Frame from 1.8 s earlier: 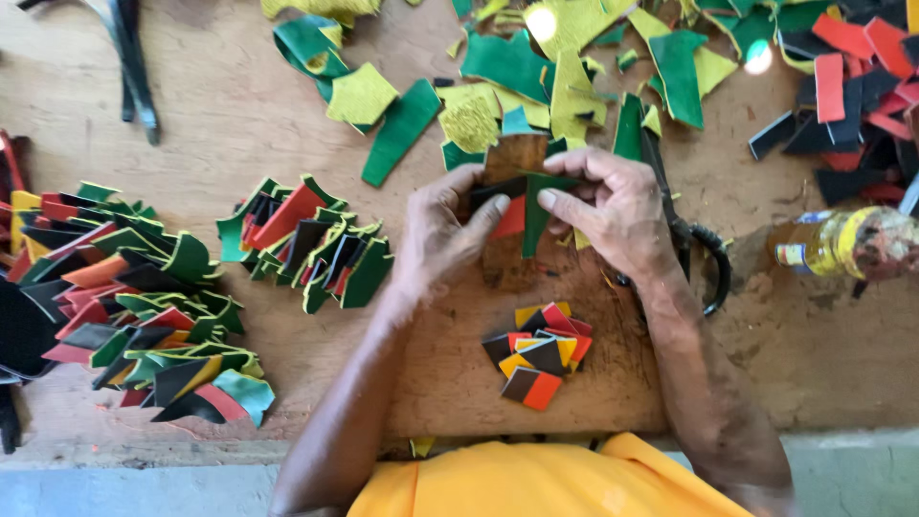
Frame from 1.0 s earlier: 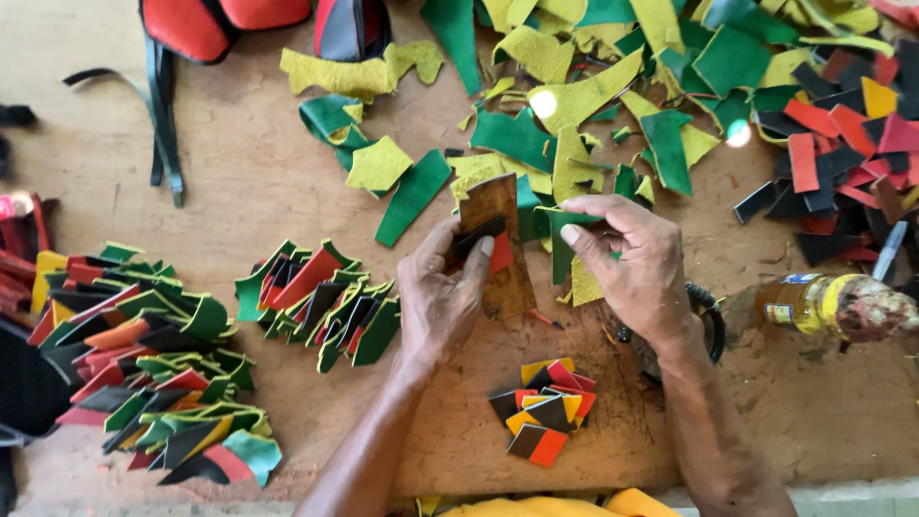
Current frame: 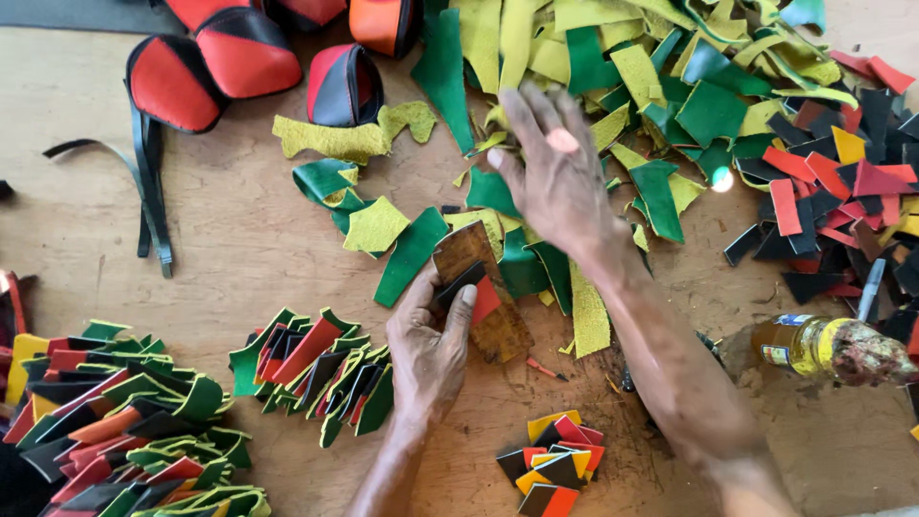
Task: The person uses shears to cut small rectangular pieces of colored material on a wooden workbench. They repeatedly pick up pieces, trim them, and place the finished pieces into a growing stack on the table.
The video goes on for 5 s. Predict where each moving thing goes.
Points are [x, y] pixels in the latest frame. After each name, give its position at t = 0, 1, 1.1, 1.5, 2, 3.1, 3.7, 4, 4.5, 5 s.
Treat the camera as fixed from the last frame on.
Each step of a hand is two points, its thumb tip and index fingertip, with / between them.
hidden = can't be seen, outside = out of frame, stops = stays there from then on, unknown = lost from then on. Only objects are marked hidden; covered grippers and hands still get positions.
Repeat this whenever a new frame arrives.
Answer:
brown rectangular template: [481, 293] [533, 244] [542, 232] [551, 164] [540, 190] [510, 305] [519, 332] [516, 328] [506, 325] [509, 323]
black and red leather piece: [472, 293] [525, 247] [531, 235] [542, 169] [530, 189] [496, 300] [507, 328] [503, 325] stops
large irregular green leather scrap: hidden hidden hidden hidden hidden [575, 256] [555, 271] [555, 264] [635, 404] [567, 352]
left hand: [473, 287]/[461, 259] [525, 245]/[512, 215] [530, 230]/[518, 202] [543, 161]/[532, 145] [531, 181]/[519, 161] [498, 293]/[492, 266] [510, 320]/[505, 296] [505, 319]/[499, 294] stops
right hand: [492, 147]/[509, 84] [547, 215]/[538, 157] [560, 204]/[548, 157] [535, 81]/[573, 10] [545, 113]/[563, 67] [648, 262]/[622, 198] [610, 299]/[594, 267] [612, 281]/[611, 265] [673, 399]/[688, 329] [566, 318]/[561, 273]

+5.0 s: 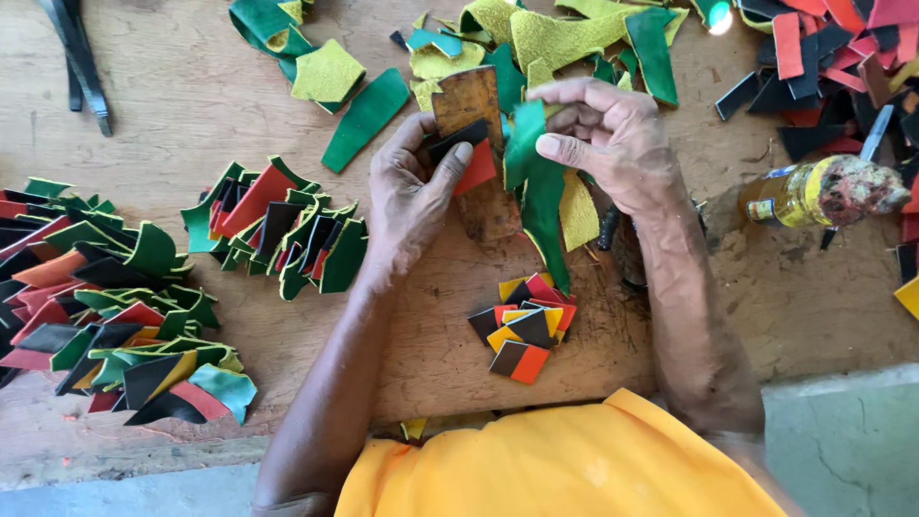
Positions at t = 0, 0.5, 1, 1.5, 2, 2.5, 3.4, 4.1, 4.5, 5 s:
brown rectangular template: [475, 152] [488, 155] [488, 166] [461, 154] [454, 160] [458, 157] [565, 251] stops
black and red leather piece: [467, 157] [471, 158] [469, 166] [449, 158] [446, 162] [448, 160] hidden [472, 167] stops
large irregular green leather scrap: [538, 187] [541, 186] [539, 192] [524, 175] [520, 177] [526, 174] [568, 173] [553, 70] [704, 84] [726, 116]
black-handled shears: [617, 223] [617, 223] [617, 223] [617, 223] [617, 223] [617, 223] [617, 223] [698, 230] [606, 206] [619, 172]
left hand: [468, 147]/[464, 120] [473, 148]/[467, 118] [495, 162]/[483, 130] [477, 145]/[460, 110] [473, 147]/[456, 110] [474, 146]/[459, 109] [543, 166]/[528, 133] [497, 55]/[478, 22] [599, 70]/[582, 10] [627, 97]/[619, 60]
right hand: [538, 147]/[535, 94] [532, 148]/[529, 114] [534, 137]/[525, 123] [619, 85]/[535, 101] [612, 90]/[534, 101] [549, 135]/[529, 114] [587, 176]/[588, 125] [647, 304]/[662, 272] [594, 286]/[590, 250] [595, 243]/[596, 192]

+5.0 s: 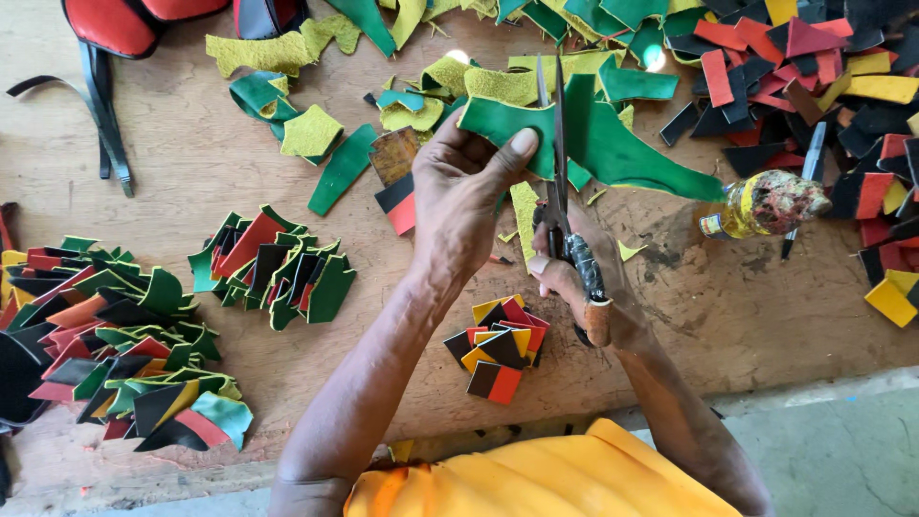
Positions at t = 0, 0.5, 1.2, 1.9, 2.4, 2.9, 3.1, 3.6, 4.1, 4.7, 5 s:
large irregular green leather scrap: [603, 141] [619, 123] [599, 133] stops
small green leather piece with yellow back: [510, 126] [532, 116] [498, 105] [493, 125] [491, 125] [493, 125] [493, 126] [494, 126] [507, 138] [493, 192] [506, 203]
black-handled shears: [559, 201] [575, 192] [557, 203] [538, 217] [534, 209] [533, 208] [533, 209] [533, 209] [543, 204] [550, 155] [527, 148]
left hand: [528, 136]/[520, 108] [552, 132]/[544, 107] [502, 153]/[500, 108] [507, 155]/[491, 92] [505, 149]/[491, 92] [505, 150]/[495, 93] [509, 151]/[500, 93] [509, 153]/[500, 94] [522, 173]/[519, 119] [480, 198]/[500, 178] [489, 212]/[506, 198]
right hand: [534, 261]/[534, 218] [546, 242]/[553, 240] [537, 269]/[533, 245] [518, 284]/[517, 255] [516, 275]/[526, 268] [516, 272]/[524, 264] [517, 268]/[525, 263] [516, 265]/[526, 259] [519, 258]/[534, 252] [534, 208]/[562, 158] [508, 193]/[523, 177]

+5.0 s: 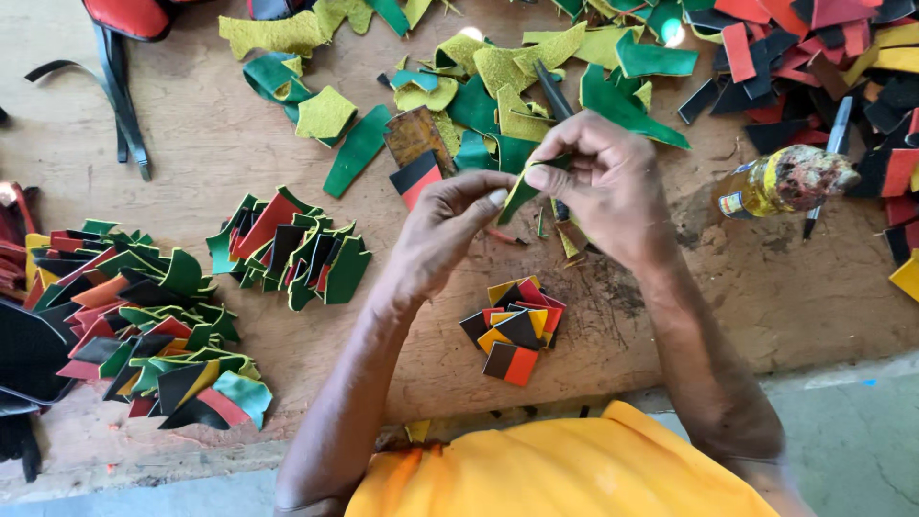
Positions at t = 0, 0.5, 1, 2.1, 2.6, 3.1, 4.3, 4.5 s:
brown rectangular template: [421, 155] [421, 155] [434, 183] [465, 189] [466, 199] [466, 197] [452, 189] [452, 189]
black and red leather piece: [418, 178] [418, 178] [412, 184] [445, 190] [445, 200] [444, 198] [428, 213] [404, 244]
small green leather piece with yellow back: [523, 187] [528, 172] [525, 162] [500, 176] [498, 185] [501, 182] [481, 251] [443, 245]
left hand: [505, 196]/[523, 181] [518, 196]/[514, 178] [424, 183]/[384, 159] [465, 204]/[453, 164] [483, 196]/[468, 164] [481, 193]/[470, 159] [433, 202]/[425, 180] [414, 230]/[416, 213]
right hand: [526, 176]/[541, 159] [521, 180]/[539, 140] [520, 163]/[554, 135] [496, 196]/[491, 149] [485, 189]/[491, 134] [493, 171]/[495, 150] [476, 270]/[453, 247] [436, 262]/[428, 223]

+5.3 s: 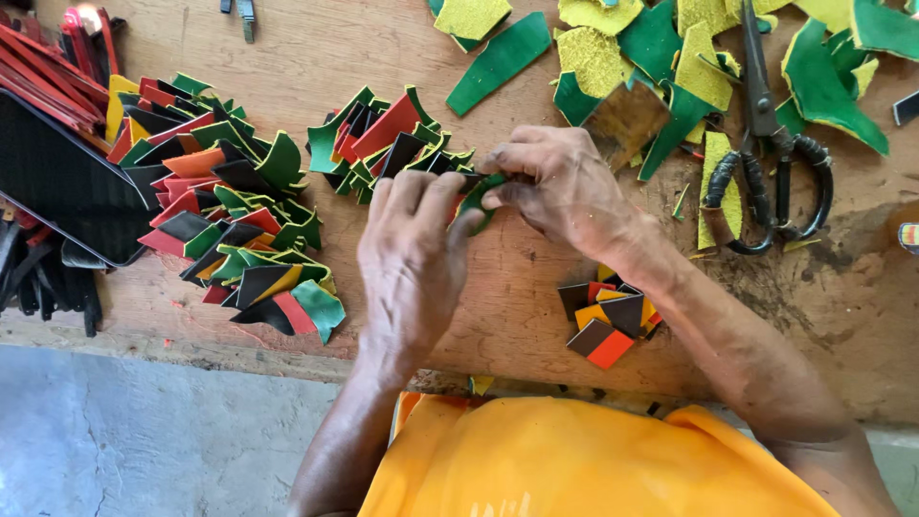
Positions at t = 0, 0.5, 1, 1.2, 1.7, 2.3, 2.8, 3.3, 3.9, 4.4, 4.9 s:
brown rectangular template: [617, 132] [617, 132] [581, 167] [565, 170] [625, 135] [651, 148] [655, 150] [655, 150] [655, 150] [679, 101] [645, 102]
black and red leather piece: [465, 190] [448, 182] [461, 172] stops
black and yellow leather piece: [609, 273] [609, 273] [609, 273] [609, 273] [609, 273] [609, 273] [609, 273] [624, 248] [658, 209] [714, 154] [650, 111]
left hand: [472, 218]/[458, 181] [476, 208]/[473, 180] [485, 211]/[479, 170] [499, 216]/[502, 179] [584, 226]/[609, 171] [626, 313]/[661, 256] [628, 310]/[668, 250] [622, 318]/[644, 254] [621, 248]/[627, 193] [641, 131]/[619, 114] [635, 133]/[623, 87]
right hand: [485, 202]/[483, 169] [500, 205]/[482, 130] [506, 200]/[517, 142] [533, 181]/[546, 125] [638, 144]/[669, 80] [705, 138]/[713, 110] [660, 262]/[661, 234] [683, 249]/[658, 223] [717, 193]/[707, 175] [754, 147]/[782, 140] [729, 115]/[703, 95]

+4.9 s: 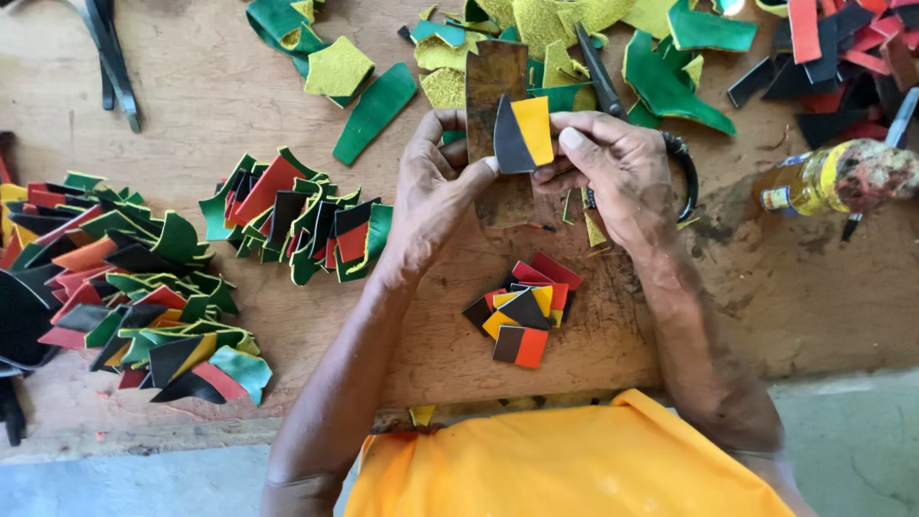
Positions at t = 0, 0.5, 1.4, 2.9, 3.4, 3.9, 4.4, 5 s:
brown rectangular template: [501, 132] [512, 133] [498, 129] [523, 143] [507, 146] [532, 155] [524, 148] [508, 130]
black and yellow leather piece: [523, 134] [519, 144] [516, 138] [522, 153] [526, 142] [536, 178] [527, 166] [508, 145]
left hand: [496, 162]/[478, 123] [483, 175]/[498, 126] [487, 148]/[487, 118] [512, 159]/[518, 128] [518, 160]/[502, 131] [520, 175]/[524, 143] [503, 153]/[515, 126] [502, 166]/[462, 86]
right hand: [567, 134]/[545, 119] [567, 135]/[546, 123] [547, 151]/[544, 131] [542, 151]/[566, 111] [537, 163]/[558, 139] [543, 142]/[539, 99] [531, 159]/[542, 116] [634, 179]/[646, 147]

